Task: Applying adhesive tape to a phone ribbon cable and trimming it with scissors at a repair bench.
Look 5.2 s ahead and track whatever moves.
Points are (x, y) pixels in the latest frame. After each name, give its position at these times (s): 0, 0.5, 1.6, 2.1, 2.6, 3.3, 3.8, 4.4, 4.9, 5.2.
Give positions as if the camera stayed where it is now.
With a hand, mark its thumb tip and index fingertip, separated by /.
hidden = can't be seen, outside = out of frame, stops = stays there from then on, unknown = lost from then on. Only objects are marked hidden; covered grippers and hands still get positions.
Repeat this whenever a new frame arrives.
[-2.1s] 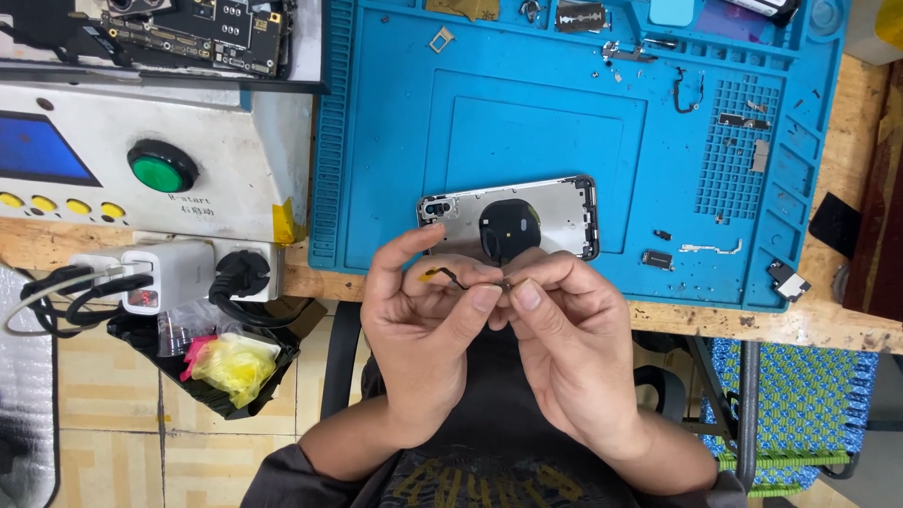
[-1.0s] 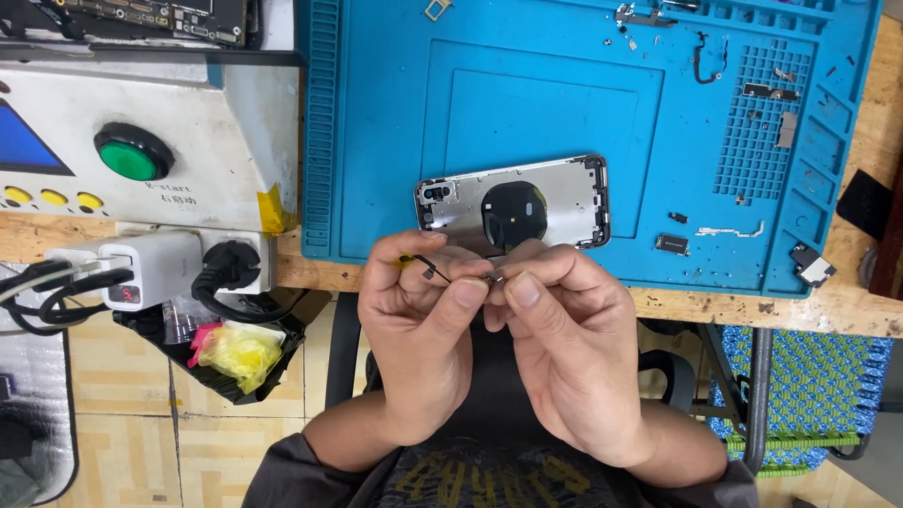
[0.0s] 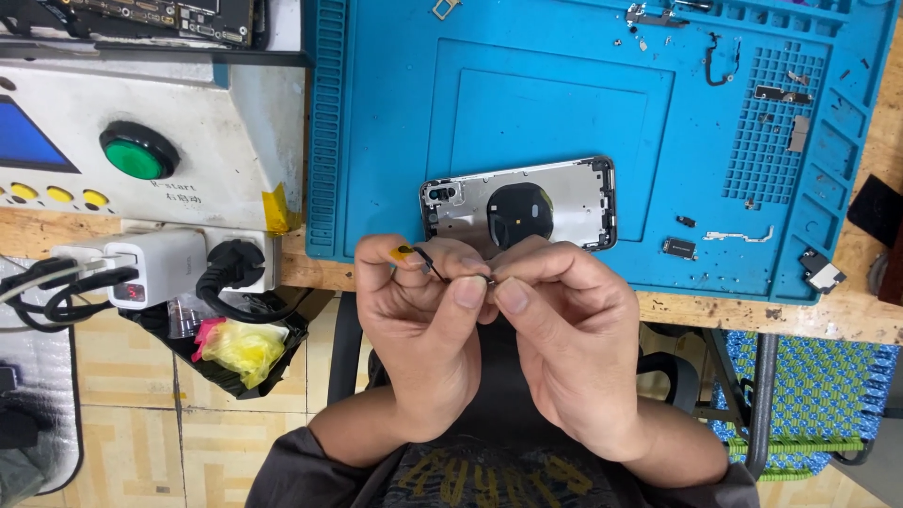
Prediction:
black ribbon cable with yellow tab: (436, 271) (439, 280) (464, 269) (497, 299) (509, 315) (530, 339) (517, 304) (509, 306) (506, 306) (500, 299)
left hand: (484, 281)/(447, 240) (485, 284)/(448, 244) (480, 285)/(442, 226) (496, 324)/(493, 273) (533, 327)/(531, 302) (519, 345)/(537, 325) (506, 307)/(500, 302) (504, 309)/(503, 305) (503, 314)/(498, 302) (448, 303)/(425, 264)
right hand: (505, 291)/(500, 285) (502, 281)/(501, 283) (518, 269)/(518, 279) (512, 288)/(506, 298) (530, 298)/(527, 319) (539, 326)/(524, 338) (535, 324)/(542, 291) (513, 304)/(516, 287) (514, 312)/(515, 292) (512, 274)/(518, 267)

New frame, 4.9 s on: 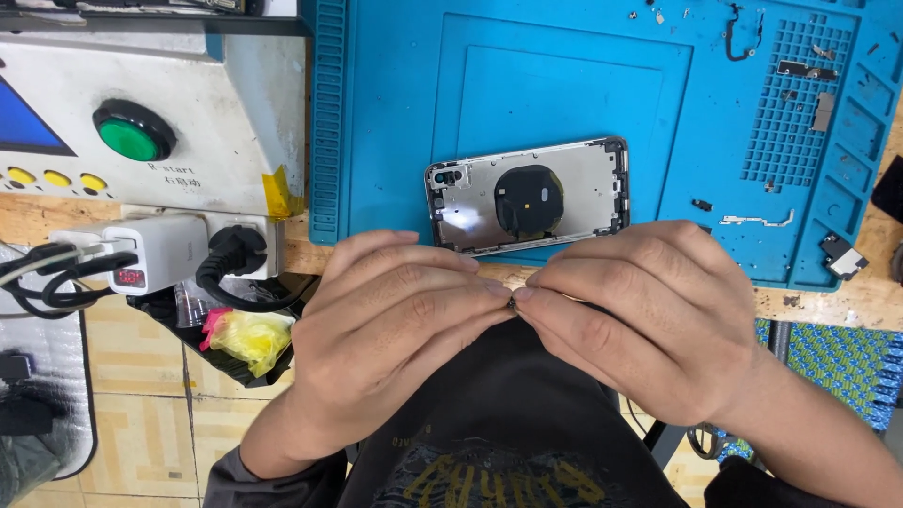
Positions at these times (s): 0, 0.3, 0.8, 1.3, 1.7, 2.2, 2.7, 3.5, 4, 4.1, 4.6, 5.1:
black ribbon cable with yellow tab: (512, 303) (511, 299) (486, 215) (479, 203) (480, 205) (480, 205) (479, 203) (477, 211) (477, 207) (478, 209) (487, 180) (488, 180)
left hand: (509, 311)/(504, 299) (452, 300)/(429, 260) (450, 263)/(430, 243) (460, 251)/(434, 214) (464, 250)/(435, 210) (469, 246)/(439, 203) (471, 243)/(436, 200) (452, 249)/(431, 201) (449, 255)/(436, 200) (446, 244)/(434, 189) (463, 161)/(460, 142) (471, 160)/(465, 143)
right hand: (520, 309)/(521, 289) (518, 270)/(524, 262) (490, 170)/(497, 172) (476, 153)/(481, 150) (468, 154)/(478, 149) (470, 159)/(480, 151) (469, 160)/(477, 156) (478, 169)/(482, 161) (476, 166)/(484, 153) (477, 169)/(483, 151) (480, 161)/(482, 147) (486, 165)/(486, 147)

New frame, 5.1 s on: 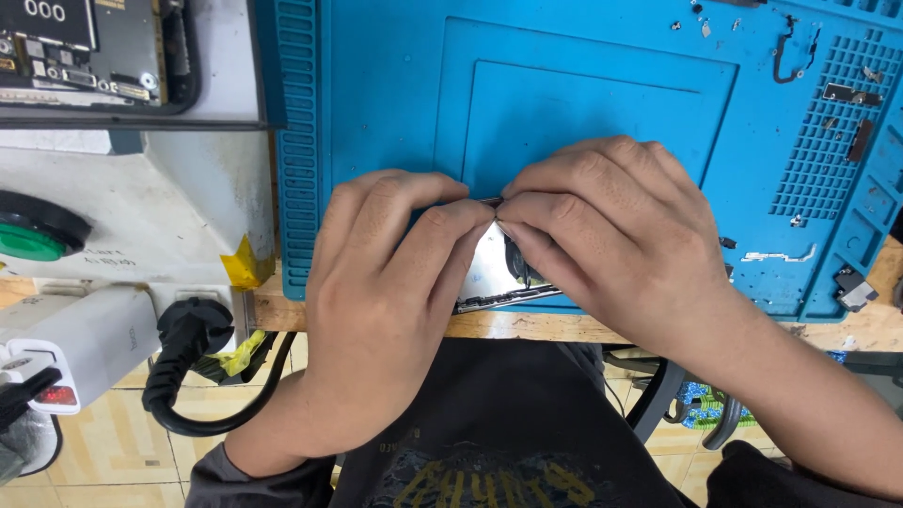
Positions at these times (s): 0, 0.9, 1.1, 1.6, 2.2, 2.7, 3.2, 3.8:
black ribbon cable with yellow tab: (495, 213) (507, 239) (505, 238) (503, 245) (505, 250) (469, 228) stops
silver phone housing: (504, 268) (516, 248) (514, 246) (514, 254) (519, 246) (544, 244) (548, 247) (540, 260)
left hand: (491, 227)/(484, 207) (490, 232)/(497, 214) (497, 230)/(495, 212) (502, 241)/(495, 216) (493, 246)/(496, 214) (501, 264)/(506, 242) (497, 306)/(493, 286) (477, 390)/(464, 369)
right hand: (505, 223)/(505, 202) (531, 254)/(525, 243) (540, 258)/(523, 239) (528, 243)/(546, 253) (526, 259)/(536, 263) (654, 140)/(686, 180) (695, 151)/(715, 142) unknown

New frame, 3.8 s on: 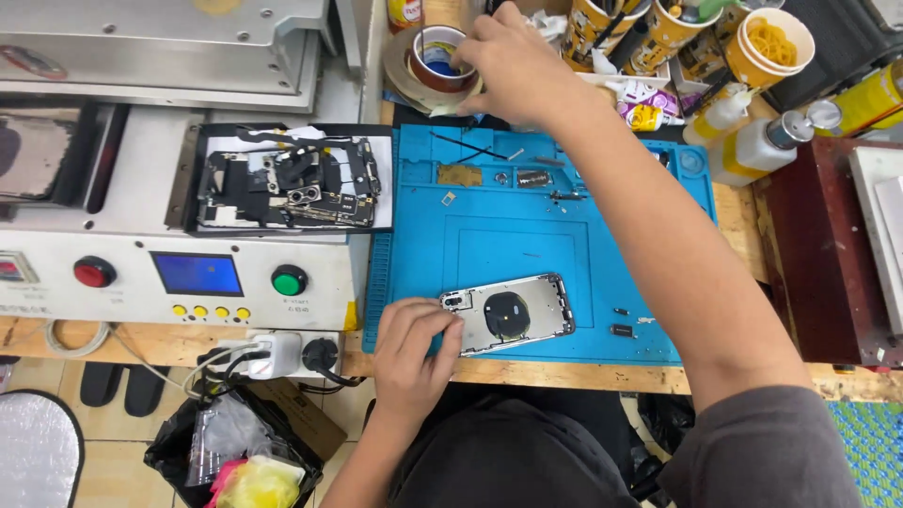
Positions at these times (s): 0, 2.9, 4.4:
thin tan tape roll: (418, 93) hidden (638, 469)
left hand: (459, 321)/(455, 320) outside (601, 471)/(614, 449)
right hand: (461, 108)/(457, 54) (460, 115)/(460, 77) (689, 474)/(675, 463)

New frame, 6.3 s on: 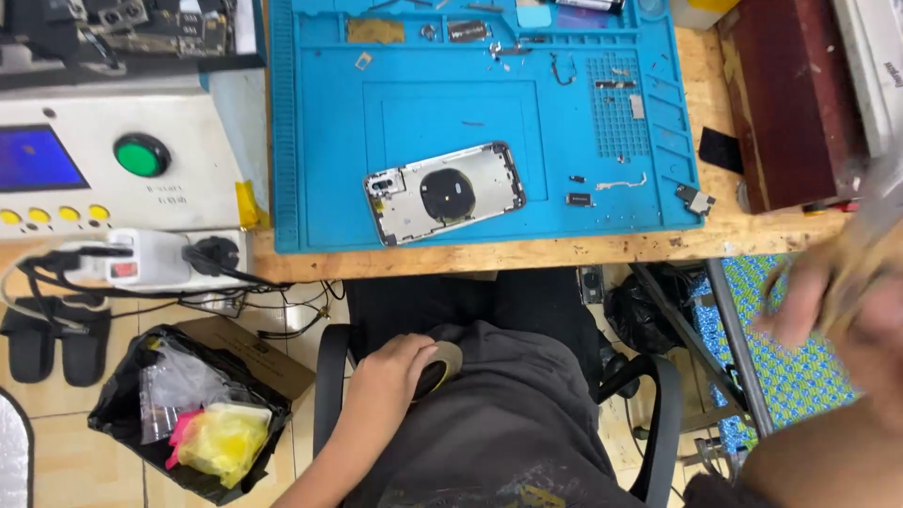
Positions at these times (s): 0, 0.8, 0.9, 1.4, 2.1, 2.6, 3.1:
thin tan tape roll: (435, 368) (455, 412) (455, 404) (456, 409) (454, 393) stops
gold-handled scissors: hidden (544, 420) (545, 406) (552, 404) (543, 402) stops
left hand: (434, 355)/(432, 347) (459, 396)/(455, 392) (459, 390)/(458, 386) (462, 384)/(457, 388) (462, 400)/(466, 382) stops

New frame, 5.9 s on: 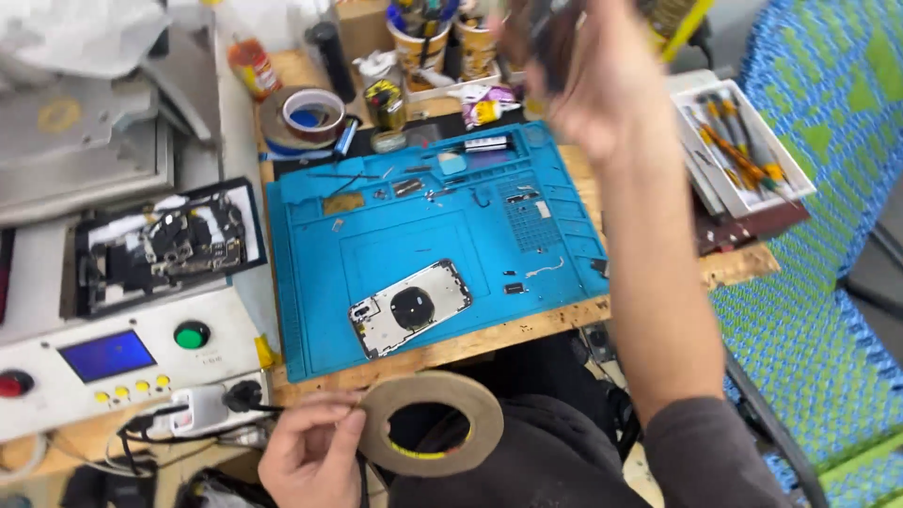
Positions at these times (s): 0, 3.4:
black smartphone: (547, 40) (504, 144)
left hand: (358, 407)/(345, 411) (474, 507)/(469, 505)
right hand: outside/(515, 3) (565, 133)/(473, 122)

